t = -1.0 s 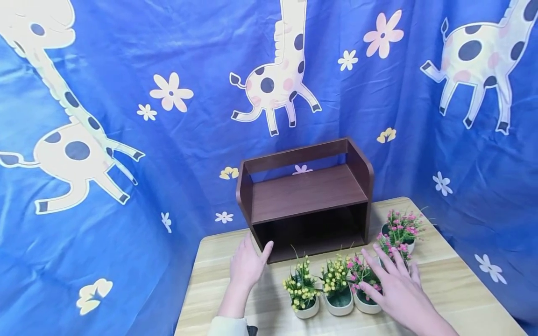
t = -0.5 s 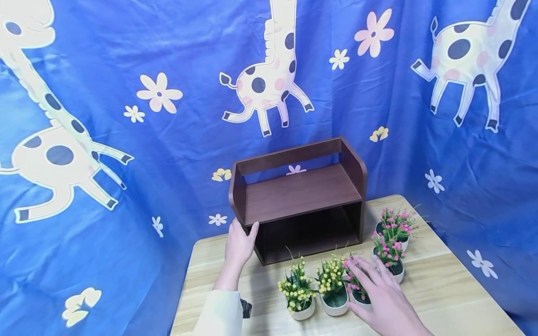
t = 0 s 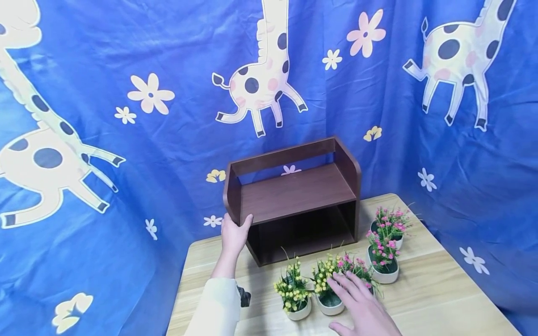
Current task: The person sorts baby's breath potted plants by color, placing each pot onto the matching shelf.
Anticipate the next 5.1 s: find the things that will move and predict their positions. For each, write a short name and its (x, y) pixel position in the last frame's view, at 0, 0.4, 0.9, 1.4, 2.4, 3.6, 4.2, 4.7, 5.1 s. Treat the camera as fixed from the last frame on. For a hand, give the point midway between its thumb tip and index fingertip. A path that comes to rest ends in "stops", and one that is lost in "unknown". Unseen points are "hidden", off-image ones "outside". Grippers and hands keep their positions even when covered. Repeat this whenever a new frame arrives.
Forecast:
yellow flower plant in white pot: (294, 294) (294, 294) (294, 294) (294, 294) (295, 294) (293, 296) (289, 291) (288, 279) (285, 272)
right hand: (314, 304) (297, 316) (289, 325) (290, 324) (283, 307) (283, 308) (280, 302) (280, 293) (277, 285)

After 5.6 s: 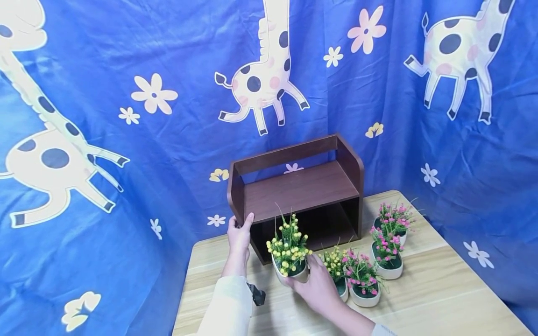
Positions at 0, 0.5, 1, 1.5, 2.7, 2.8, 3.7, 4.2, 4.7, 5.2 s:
yellow flower plant in white pot: (289, 254) (288, 239) (288, 221) (283, 201) (276, 187) (276, 187) (275, 184) (271, 182) stops
right hand: (281, 267) (280, 251) (277, 233) (274, 212) (266, 198) (266, 197) (268, 196) (264, 192) stops

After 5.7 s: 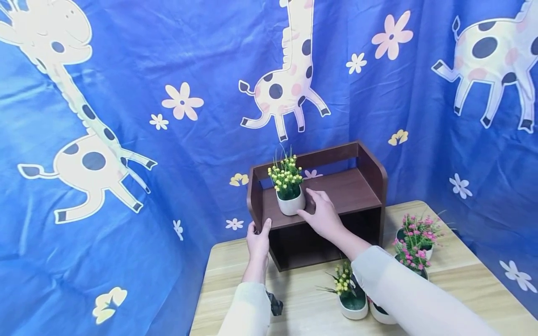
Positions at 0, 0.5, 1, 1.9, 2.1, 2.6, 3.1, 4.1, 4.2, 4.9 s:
yellow flower plant in white pot: (350, 291) (350, 291) (350, 291) (350, 291) (350, 291) (350, 291) (350, 291) (350, 291) (350, 291) (348, 273)
pink flower plant in white pot: (380, 313) (380, 313) (380, 313) (380, 313) (380, 313) (380, 313) (380, 313) (380, 313) (380, 313) (386, 284)
right hand: (288, 200) (295, 216) (302, 231) (311, 284) (317, 300) (333, 316) (341, 315) (342, 309) (341, 307) (337, 293)

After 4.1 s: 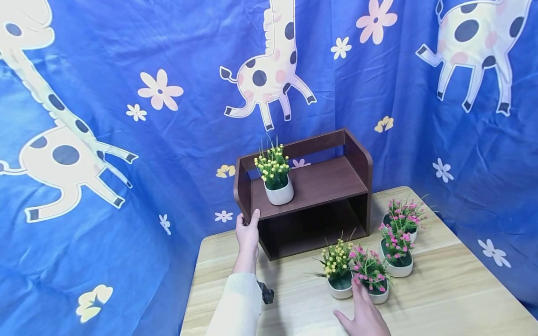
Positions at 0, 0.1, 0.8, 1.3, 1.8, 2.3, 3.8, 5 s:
yellow flower plant in white pot: (339, 269) (339, 269) (333, 261) (329, 258) (328, 256) (324, 258) (321, 249) (326, 227)
right hand: (331, 295) (330, 294) (326, 280) (323, 270) (321, 268) (318, 270) (312, 263) (320, 238)

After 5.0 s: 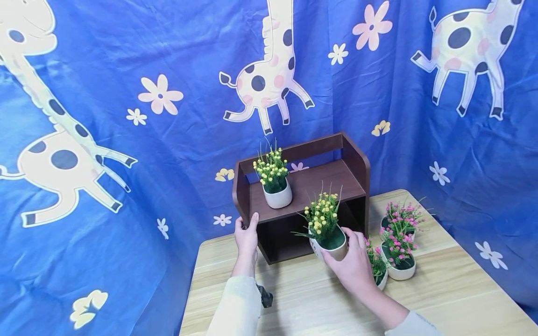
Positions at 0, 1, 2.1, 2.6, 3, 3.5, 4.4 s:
yellow flower plant in white pot: (326, 228) (335, 195) (330, 175) (329, 172) (329, 172) (327, 171) (323, 166)
right hand: (319, 241) (328, 206) (321, 186) (320, 183) (325, 183) (323, 181) (319, 176)

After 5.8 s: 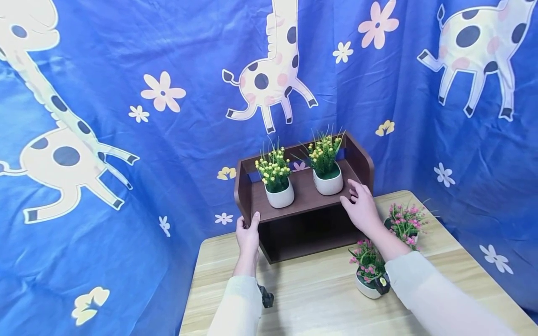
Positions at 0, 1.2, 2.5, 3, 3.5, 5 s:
right hand: (332, 188) (334, 237) (340, 313) (350, 313) (368, 293) (358, 274)

